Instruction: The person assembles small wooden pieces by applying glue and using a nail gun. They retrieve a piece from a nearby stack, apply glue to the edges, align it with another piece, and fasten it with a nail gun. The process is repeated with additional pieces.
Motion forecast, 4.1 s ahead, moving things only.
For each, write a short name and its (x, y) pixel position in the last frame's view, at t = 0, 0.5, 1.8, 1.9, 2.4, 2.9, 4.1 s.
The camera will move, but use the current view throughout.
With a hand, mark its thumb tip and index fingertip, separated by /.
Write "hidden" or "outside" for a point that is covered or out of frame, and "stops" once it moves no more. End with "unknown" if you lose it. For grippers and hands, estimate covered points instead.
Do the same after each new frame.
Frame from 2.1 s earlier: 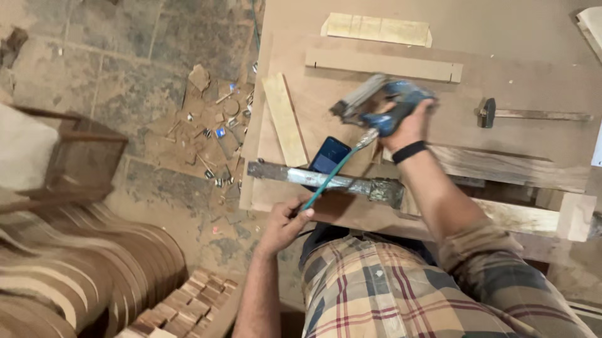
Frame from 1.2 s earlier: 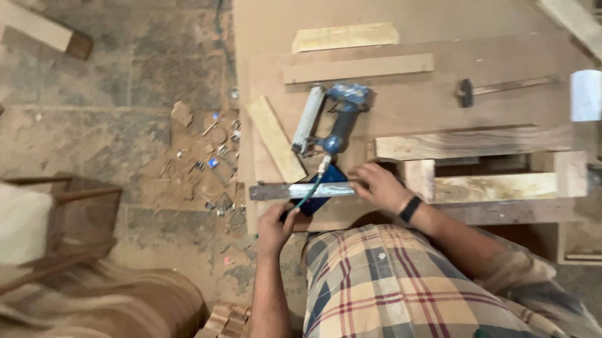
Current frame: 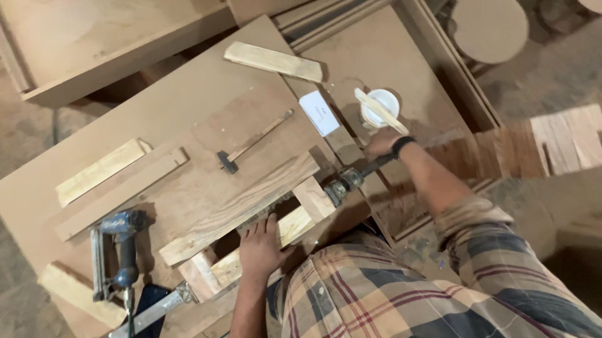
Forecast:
long metal bar clamp: (346, 182) (344, 180) (338, 191) (341, 189) (334, 217) outside outside
wooden rail assembly with end blocks: (265, 239) (265, 239) (265, 239) (265, 239) (265, 239) (265, 237) (99, 330)
left hand: (293, 247)/(272, 213) (292, 244)/(273, 214) (299, 242)/(277, 210) (298, 241)/(275, 209) (294, 239)/(272, 208) (290, 252)/(267, 219) outside/(45, 336)
right hand: (367, 150)/(376, 152) (357, 113)/(366, 109) (474, 150)/(453, 155) (457, 161)/(436, 164) (428, 124)/(403, 125) (354, 225)/(349, 207) (231, 165)/(221, 152)

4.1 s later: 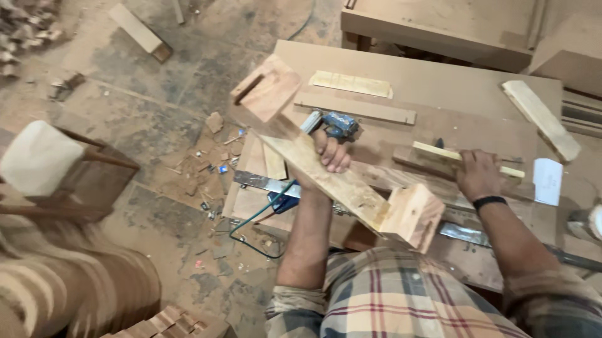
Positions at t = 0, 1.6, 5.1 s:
wooden rail assembly with end blocks: (329, 178) outside hidden
left hand: (289, 140)/(316, 152) outside outside
right hand: (451, 163)/(455, 149) outside outside

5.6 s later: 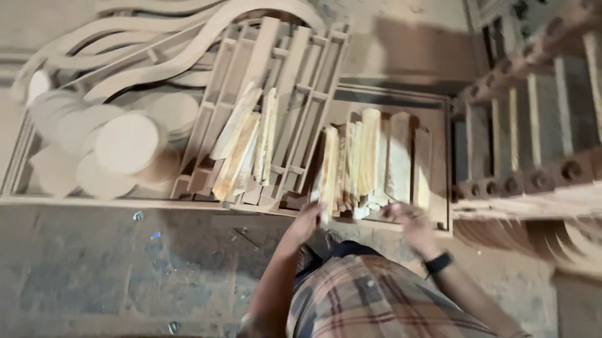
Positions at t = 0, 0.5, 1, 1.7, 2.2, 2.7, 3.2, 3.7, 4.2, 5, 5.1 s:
pale yellow wooden rail: (327, 174) (252, 264) outside outside outside outside stops
left hand: (327, 209)/(330, 207) (250, 323)/(259, 310) outside outside outside outside outside outside outside stops
right hand: (388, 212)/(381, 215) (251, 245)/(247, 245) (161, 284)/(158, 301) outside outside outside outside outside outside outside outside

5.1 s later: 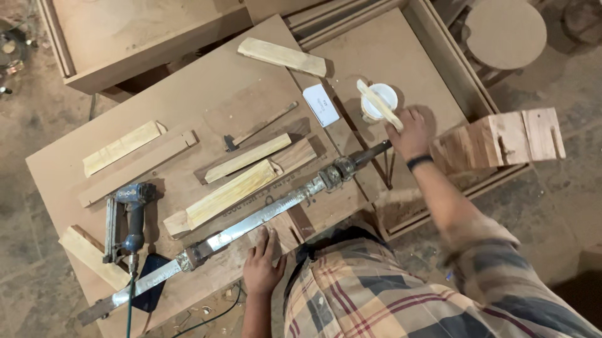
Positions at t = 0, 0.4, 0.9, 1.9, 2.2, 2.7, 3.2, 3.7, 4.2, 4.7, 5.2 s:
flat wooden glue stick: (379, 104) (383, 93) (379, 111) (296, 262) (288, 272) (277, 271) (284, 275) (278, 269) (275, 262) (280, 264) (277, 261)
left hand: (284, 256)/(273, 230) (285, 254)/(273, 231) (285, 253)/(272, 229) (268, 229)/(258, 208) stops
right hand: (385, 126)/(396, 116) (391, 109)/(395, 103) (391, 113)/(391, 110) (312, 277)/(312, 271) (299, 288)/(303, 282) (291, 291)/(292, 280) (298, 295)/(299, 287) (290, 284)/(290, 272) (288, 281)/(289, 270) (291, 281)/(293, 269) (285, 276)/(288, 264)

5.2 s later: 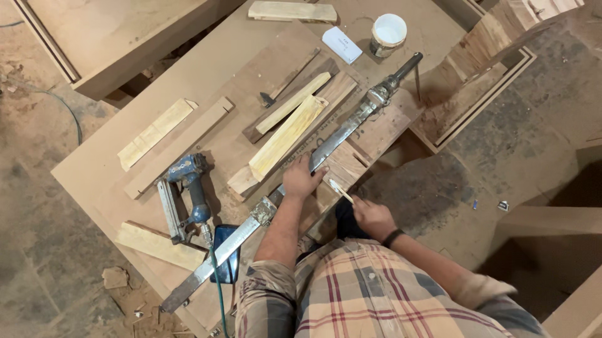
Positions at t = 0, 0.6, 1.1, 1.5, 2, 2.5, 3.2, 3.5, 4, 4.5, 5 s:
flat wooden glue stick: (342, 192) (344, 198) (346, 197) (384, 189) (369, 169) (374, 176) (375, 174) (377, 177) (389, 188) (368, 173) (369, 172)
left hand: (329, 167)/(310, 149) (330, 167)/(311, 149) (330, 168)/(311, 151) (339, 165)/(313, 148) (344, 166)/(316, 147) stops
right hand: (353, 208)/(351, 196) (363, 216)/(355, 198) (365, 217)/(356, 200) (392, 208)/(390, 190) (381, 186)/(378, 174) (381, 188)/(377, 178) (386, 187)/(383, 174) (387, 189)/(386, 176) (394, 200)/(392, 186) (380, 193)/(376, 175) (383, 194)/(378, 183)

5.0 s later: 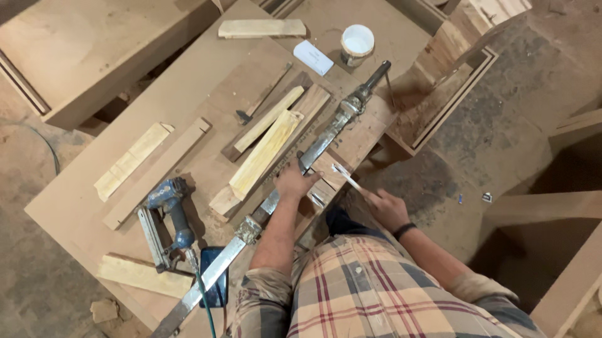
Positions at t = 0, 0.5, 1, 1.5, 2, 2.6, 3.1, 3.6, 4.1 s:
pale yellow wooden rail: (265, 154) (265, 154) (265, 154) (265, 154) (265, 154) (262, 149) (386, 157) (355, 160) (332, 182)
slotted wooden block: (311, 201) (311, 201) (311, 201) (311, 201) (311, 201) (311, 201) (310, 181) stops
flat wooden glue stick: (349, 179) (366, 193) (371, 193) (406, 161) (353, 25) (354, 39) stops
left hand: (324, 175)/(294, 154) (324, 175)/(294, 155) (324, 174)/(294, 154) (310, 185)/(287, 170) (312, 216)/(303, 205) (267, 167)/(241, 151) (346, 196)/(325, 177) (328, 200)/(316, 201) (325, 197)/(317, 199)
right hand: (365, 200)/(358, 189) (373, 209)/(370, 194) (375, 206)/(371, 189) (405, 179)/(413, 164) (359, 49)/(357, 32) (347, 118)/(351, 116) (360, 180)/(349, 157) (343, 181)/(333, 161) (323, 197)/(315, 181)

